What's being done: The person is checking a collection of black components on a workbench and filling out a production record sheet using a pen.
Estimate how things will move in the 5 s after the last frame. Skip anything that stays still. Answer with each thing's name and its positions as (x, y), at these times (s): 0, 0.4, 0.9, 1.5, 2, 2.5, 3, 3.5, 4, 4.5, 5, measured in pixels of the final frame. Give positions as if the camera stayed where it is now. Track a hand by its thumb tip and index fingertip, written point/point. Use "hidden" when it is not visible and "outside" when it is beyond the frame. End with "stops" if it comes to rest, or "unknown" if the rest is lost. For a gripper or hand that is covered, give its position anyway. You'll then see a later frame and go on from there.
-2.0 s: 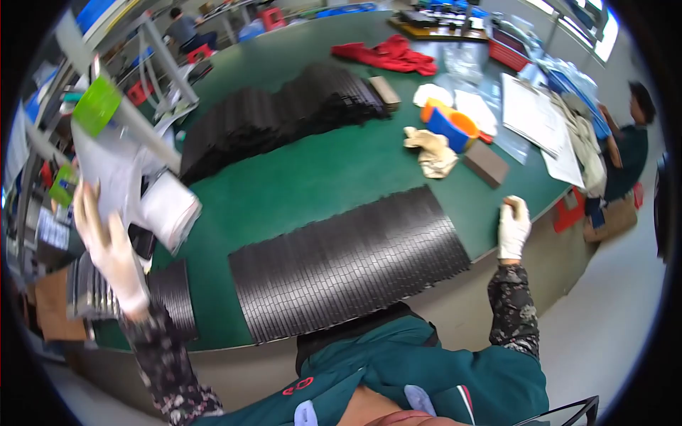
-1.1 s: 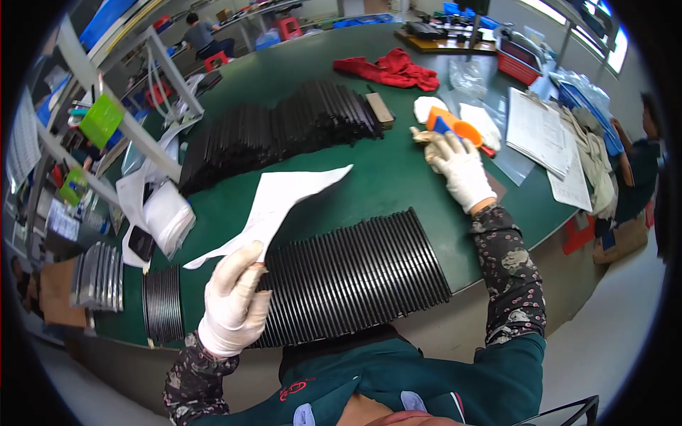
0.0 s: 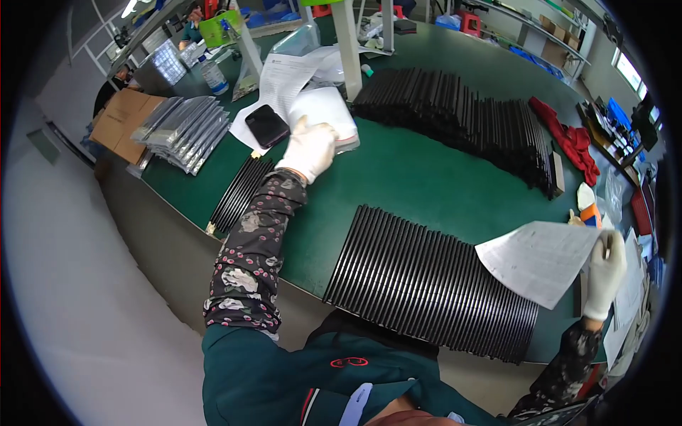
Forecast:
white printed production record sheet: (541, 259) (555, 237) (530, 270) (521, 276) (603, 220) (509, 203) (510, 179) (501, 189) stops
ballpoint pen with blue cap: hidden hidden hidden hidden (342, 114) (363, 117) (528, 224) (543, 221) (546, 217) stops
left hand: (332, 148)/(332, 142) (376, 146)/(378, 134) (352, 118)/(336, 112) (342, 120)/(329, 110) (338, 121)/(322, 113) (340, 133)/(338, 137) (510, 249)/(503, 247) (452, 186)/(453, 164) (448, 198)/(454, 172) (448, 201)/(454, 173) unknown
right hand: (604, 241)/(607, 233) (614, 268)/(623, 253) (543, 332)/(547, 322) (526, 339)/(529, 332) (605, 267)/(600, 259) (521, 267)/(508, 268) (515, 247)/(527, 208) (532, 226)/(540, 214) (535, 222)/(542, 212) stops

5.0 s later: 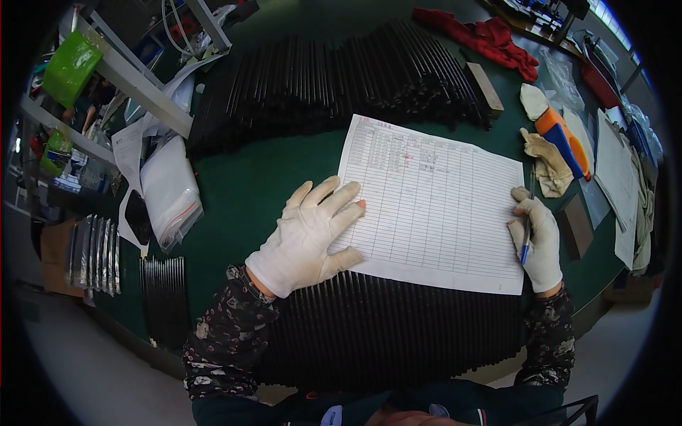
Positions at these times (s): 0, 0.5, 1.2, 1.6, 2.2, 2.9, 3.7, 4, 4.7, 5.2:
white printed production record sheet: (433, 207) (433, 207) (433, 207) (433, 207) (435, 212) (431, 221) (426, 219) stops
ballpoint pen with blue cap: (527, 217) (528, 217) (529, 215) (529, 216) (528, 210) (523, 141) (495, 158) (489, 159) (496, 157) (499, 148)
right hand: (512, 225)/(518, 210) (513, 225)/(518, 209) (513, 226)/(519, 211) (512, 224)/(520, 209) (512, 220)/(517, 204) (503, 133)/(494, 123) (448, 168)/(458, 170) (443, 169)/(455, 171) (456, 166)/(463, 167) (462, 144)/(464, 150)

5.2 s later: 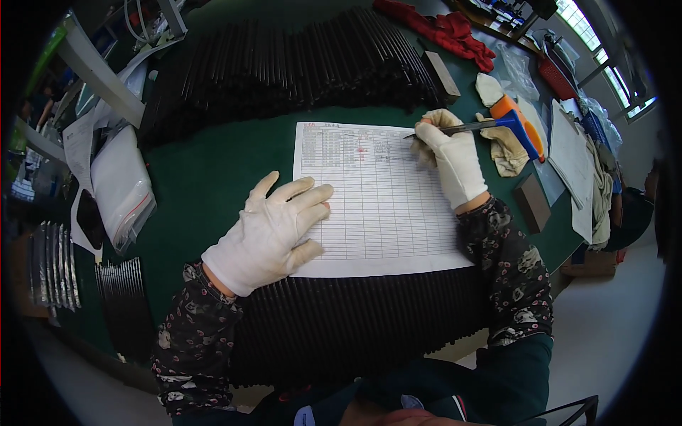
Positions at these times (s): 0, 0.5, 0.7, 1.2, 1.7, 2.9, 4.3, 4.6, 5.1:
ballpoint pen with blue cap: (455, 129) (440, 139) (438, 140) (435, 139) (435, 139) (439, 141) (433, 140) stops
right hand: (418, 125)/(419, 131) (393, 141)/(397, 147) (393, 142)/(399, 147) (390, 146)/(399, 150) (388, 146)/(397, 150) (391, 146)/(400, 151) (383, 149)/(394, 152) stops

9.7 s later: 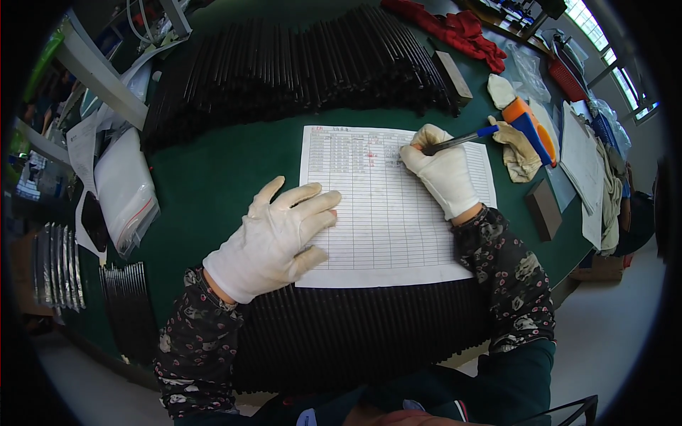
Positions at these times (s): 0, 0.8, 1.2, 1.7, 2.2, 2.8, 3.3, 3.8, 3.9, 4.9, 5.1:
ballpoint pen with blue cap: (450, 144) (453, 143) (452, 143) (452, 143) (452, 142) (493, 130) (463, 149) (474, 128) (468, 127) (462, 132) (460, 130)

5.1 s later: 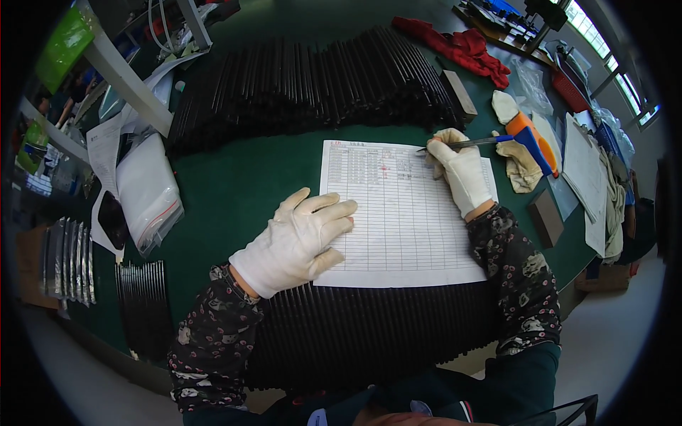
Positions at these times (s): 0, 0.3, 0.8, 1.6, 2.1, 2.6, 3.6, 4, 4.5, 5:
ballpoint pen with blue cap: (466, 144) (455, 129) (455, 141) (446, 144) stops
right hand: (428, 141)/(429, 144) (415, 128)/(415, 131) (412, 139)/(415, 144) (404, 148)/(412, 153) (404, 150)/(414, 155) (404, 148)/(413, 153) stops

